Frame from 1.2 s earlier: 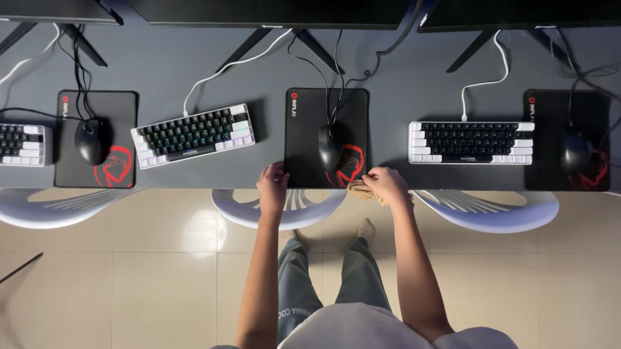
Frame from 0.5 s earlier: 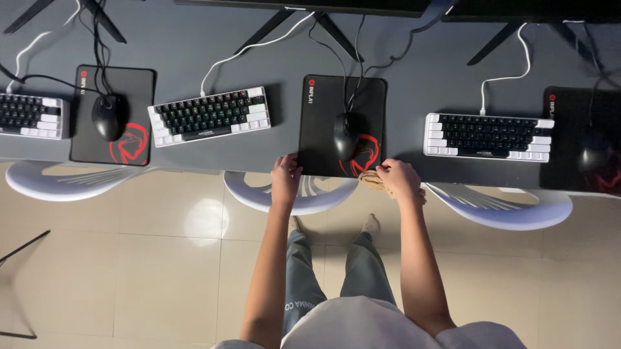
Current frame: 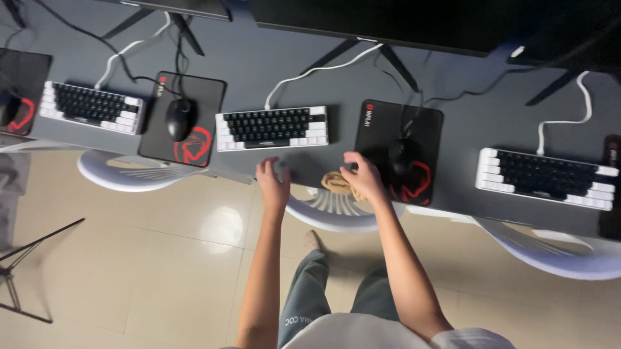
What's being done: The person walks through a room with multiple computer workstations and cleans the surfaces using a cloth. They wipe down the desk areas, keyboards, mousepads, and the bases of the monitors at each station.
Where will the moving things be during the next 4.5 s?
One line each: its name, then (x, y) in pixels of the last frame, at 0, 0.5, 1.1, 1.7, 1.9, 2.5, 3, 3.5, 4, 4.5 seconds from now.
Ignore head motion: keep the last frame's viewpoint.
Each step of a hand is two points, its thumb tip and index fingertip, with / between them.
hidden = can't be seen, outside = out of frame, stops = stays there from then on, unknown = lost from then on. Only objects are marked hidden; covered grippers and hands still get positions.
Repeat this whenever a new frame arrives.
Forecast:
tan cleaning cloth: (339, 183) (314, 164) (331, 178) (335, 182) (334, 183) (352, 193) (418, 194) (428, 193) (427, 211) (339, 194)
black and white backlit keyboard: (272, 128) (276, 127) (299, 133) stops
left hand: (286, 170)/(276, 157) (242, 144)/(219, 137) (261, 142)/(241, 129) (265, 147)/(246, 132) (262, 146)/(246, 133) (272, 155)/(260, 145) (358, 182)/(356, 173) (362, 180)/(361, 172) (348, 186)/(349, 180) (286, 159)/(279, 146)
right hand: (342, 169)/(348, 155) (319, 149)/(330, 137) (339, 166)/(350, 154) (344, 170)/(355, 158) (342, 170)/(355, 156) (365, 180)/(370, 171) (433, 180)/(439, 182) (441, 180)/(446, 181) (439, 197)/(441, 197) (343, 180)/(353, 166)

